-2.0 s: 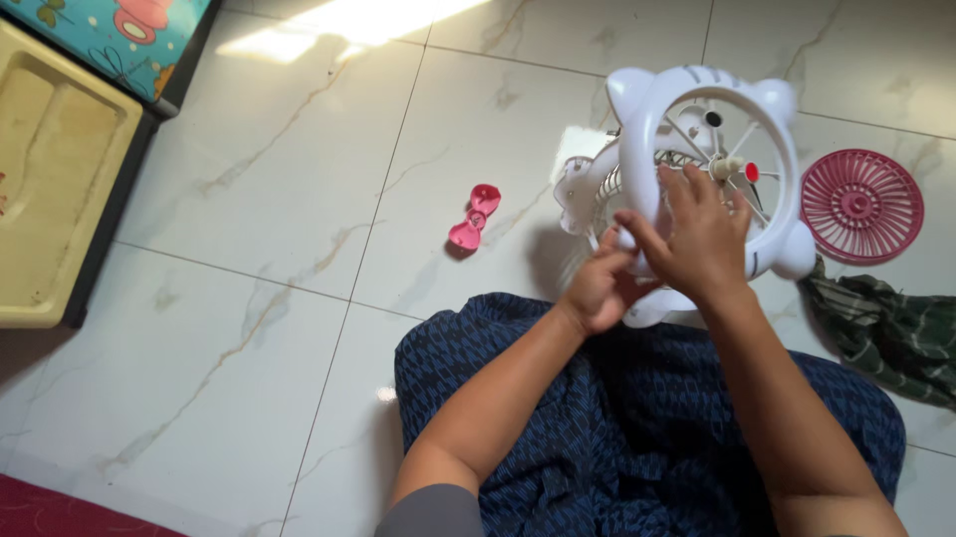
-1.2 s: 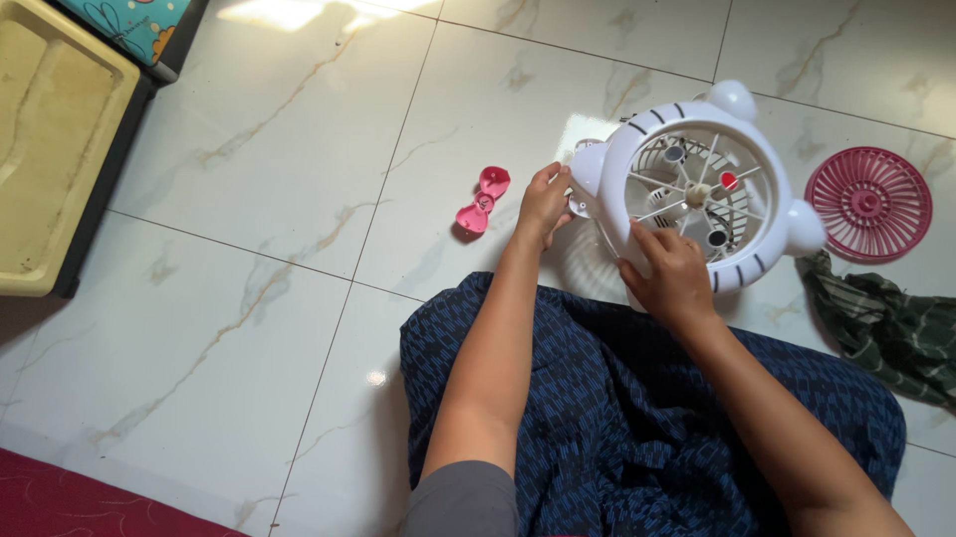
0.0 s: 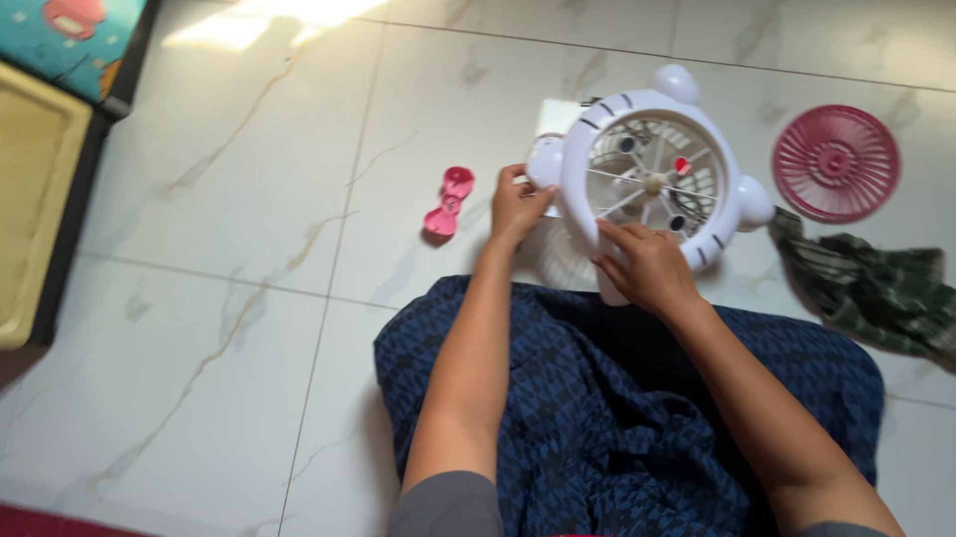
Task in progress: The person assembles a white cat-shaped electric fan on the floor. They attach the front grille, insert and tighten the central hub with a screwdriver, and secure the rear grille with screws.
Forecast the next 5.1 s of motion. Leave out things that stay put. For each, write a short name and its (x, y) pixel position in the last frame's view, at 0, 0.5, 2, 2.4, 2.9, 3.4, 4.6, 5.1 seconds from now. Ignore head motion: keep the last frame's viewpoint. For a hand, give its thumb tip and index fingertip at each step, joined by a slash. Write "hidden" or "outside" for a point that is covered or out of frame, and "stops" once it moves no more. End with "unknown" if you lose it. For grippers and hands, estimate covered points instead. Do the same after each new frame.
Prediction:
white cat-shaped fan: (653, 182) (638, 176) (656, 155) (654, 155) (649, 157) (653, 162) (623, 170) (615, 167)
left hand: (554, 189)/(529, 170) (535, 182)/(508, 174) (566, 224)/(573, 213) (568, 218)/(574, 213) (570, 227)/(573, 215) (571, 235)/(570, 221) (586, 214)/(570, 219) (559, 197)/(532, 197)
right hand: (597, 261)/(599, 225) (803, 189)/(797, 186) (737, 203)/(763, 172) (736, 202)/(769, 175) (715, 220)/(746, 181) (717, 236)/(742, 188) (641, 255)/(625, 259) (721, 196)/(702, 204)

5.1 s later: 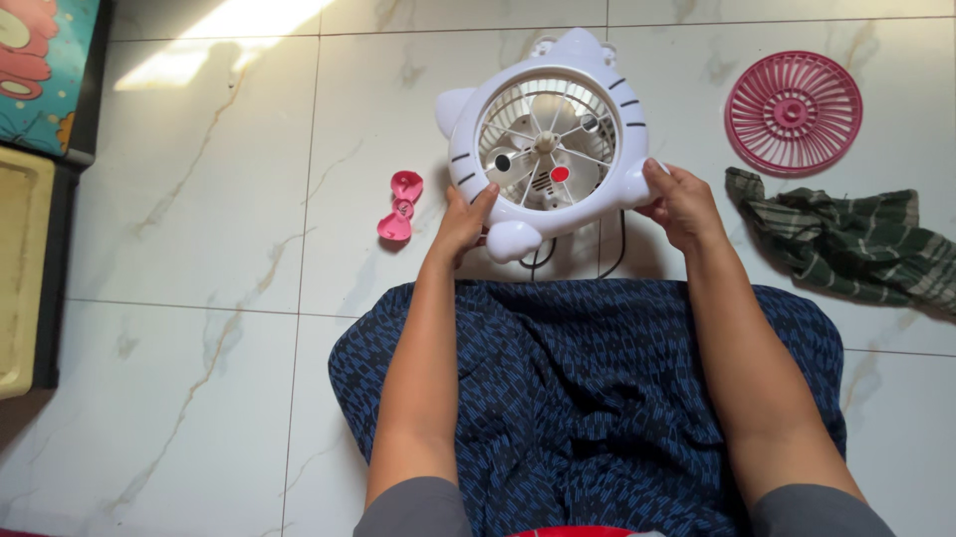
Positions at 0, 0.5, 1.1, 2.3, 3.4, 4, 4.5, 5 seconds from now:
white cat-shaped fan: (545, 146) (557, 156) (568, 179) (561, 231) (562, 207) (577, 199) (577, 189) (577, 180)
left hand: (491, 186)/(472, 187) (489, 175)/(477, 197) (481, 170)/(484, 188) (490, 164)/(492, 176) (499, 145)/(494, 165) (499, 169)/(495, 201) (492, 159)/(496, 193) (490, 159)/(496, 181)
right hand: (653, 162)/(641, 171) (648, 176)/(638, 179) (657, 144)/(650, 158) (648, 137)/(640, 147) (633, 150)/(635, 159) (660, 168)/(657, 180) (667, 171)/(662, 182) (673, 164)/(664, 172)

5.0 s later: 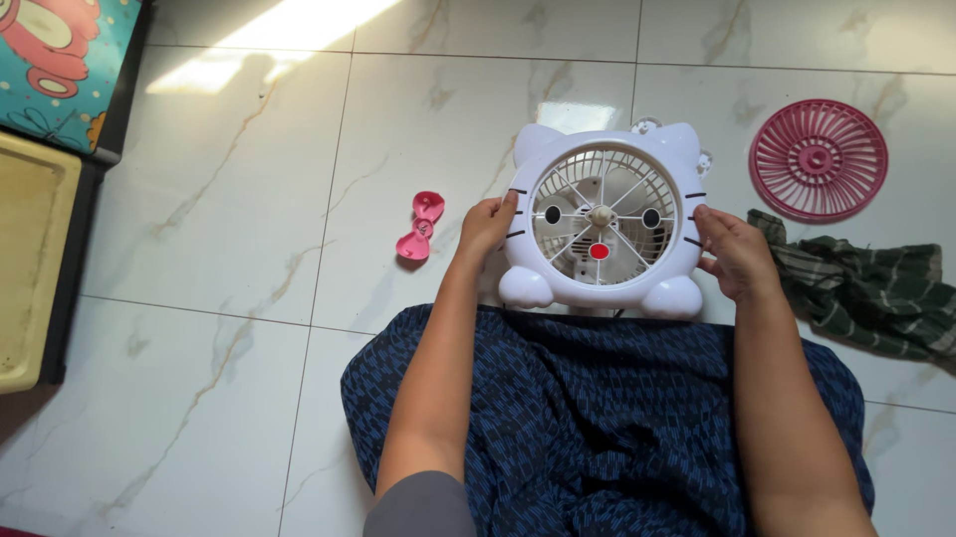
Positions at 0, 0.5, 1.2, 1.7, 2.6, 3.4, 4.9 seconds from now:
white cat-shaped fan: (602, 218) (607, 208) (613, 184) (612, 192) (587, 183) (597, 187) (609, 214)
screwdriver with cream handle: hidden hidden hidden hidden hidden (693, 276) (645, 191)
left hand: (515, 193)/(518, 213) (519, 206)/(515, 220) (510, 189)/(511, 174) (518, 194)/(514, 200) (522, 195)/(498, 206) (531, 197)/(510, 185) (573, 232)/(580, 209)
right hand: (703, 209)/(692, 215) (694, 221)/(690, 219) (684, 231)/(706, 201) (678, 216)/(694, 203) (687, 344)/(697, 337) (708, 289)/(686, 266) (623, 199)/(626, 187)

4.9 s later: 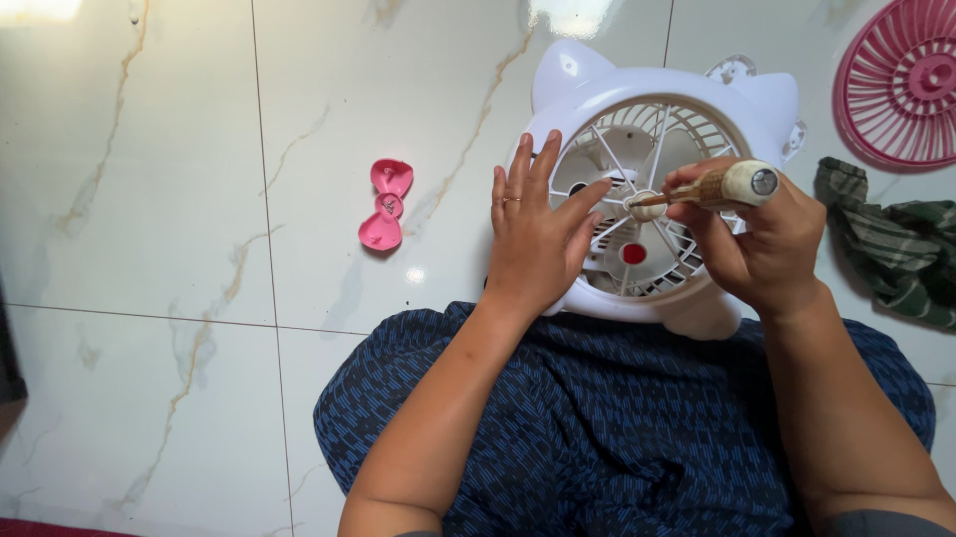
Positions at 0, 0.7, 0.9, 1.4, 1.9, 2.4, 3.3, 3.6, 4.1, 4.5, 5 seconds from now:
screwdriver with cream handle: (717, 188) (674, 220) (677, 212) (659, 213) (679, 216) (661, 166) (676, 245) (696, 206) (675, 189) (813, 186) (767, 189)
left hand: (594, 221)/(604, 187) (625, 223)/(638, 197) (623, 213)/(633, 198) (590, 201)/(608, 168) (595, 206)/(608, 177) (604, 206)/(614, 186) (614, 209)/(621, 190) (613, 208)/(621, 192) (616, 210)/(622, 191) stops
right hand: (677, 195)/(684, 180) (629, 228)/(658, 191) (638, 239)/(668, 163) (630, 233)/(655, 178) (623, 210)/(687, 182) (612, 144)/(682, 163) (638, 263)/(652, 211) (613, 181)/(687, 167) (687, 206)/(704, 152) (854, 199)/(858, 153) (794, 214)/(793, 164)

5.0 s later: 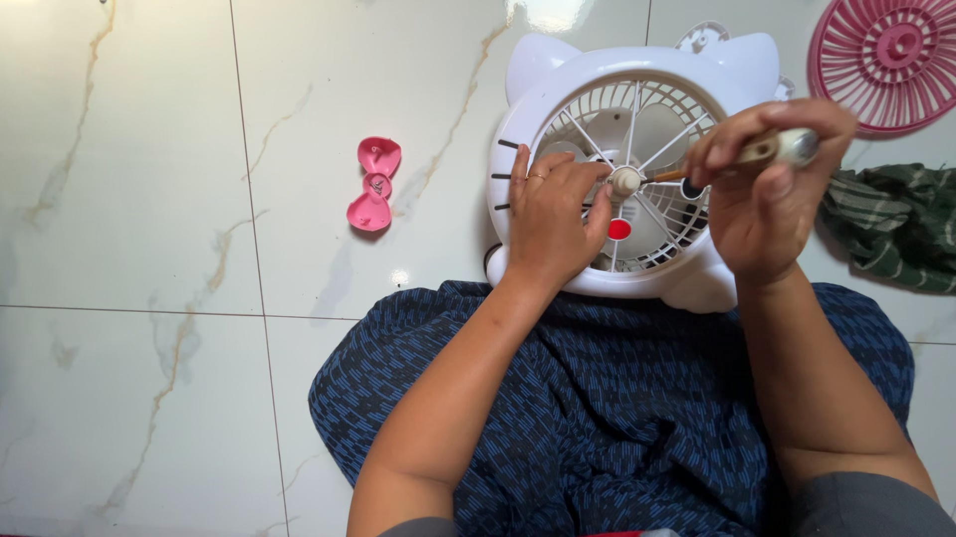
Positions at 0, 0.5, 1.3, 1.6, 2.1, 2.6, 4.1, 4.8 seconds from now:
screwdriver with cream handle: (747, 155) (677, 185) (705, 172) (742, 156) (734, 152) (698, 184) (697, 202) (705, 173)
left hand: (606, 193)/(606, 174) (627, 207)/(640, 166) (650, 179)/(652, 172) (643, 183)/(664, 167) (630, 168)/(651, 149) (628, 169)/(641, 152) (631, 187)/(654, 173) (637, 181)/(652, 163)
right hand: (773, 177)/(770, 131) (655, 204)/(711, 153) (715, 179)/(707, 136) (742, 175)/(775, 117) (730, 177)/(766, 125) (678, 209)/(711, 153) (701, 226)/(675, 189) (688, 203)/(672, 157)

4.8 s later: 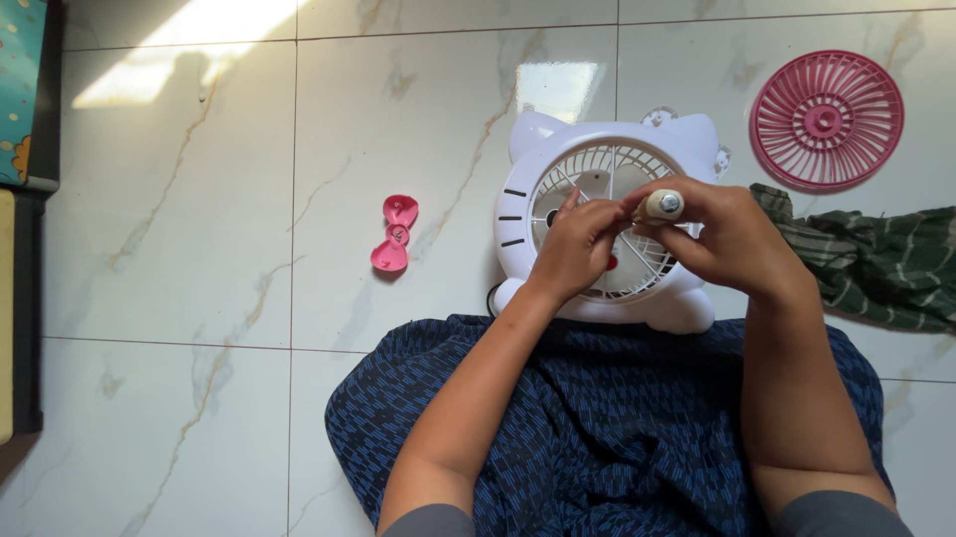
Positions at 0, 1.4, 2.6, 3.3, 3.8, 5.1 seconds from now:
white cat-shaped fan: (611, 222) (605, 218) (614, 220) (610, 220) (603, 218) (604, 269)
screwdriver with cream handle: (656, 207) (629, 198) (589, 216) (611, 222) (756, 123) (719, 272)
left hand: (616, 228)/(627, 213) (568, 226)/(580, 220) (591, 229)/(604, 219) (594, 231)/(603, 211) (598, 228)/(594, 204) (682, 329)/(612, 243)
right hand: (647, 231)/(631, 197) (604, 218)/(616, 197) (610, 230)/(597, 198) (607, 244)/(587, 203) (707, 149)/(729, 137) (671, 292)/(676, 261)

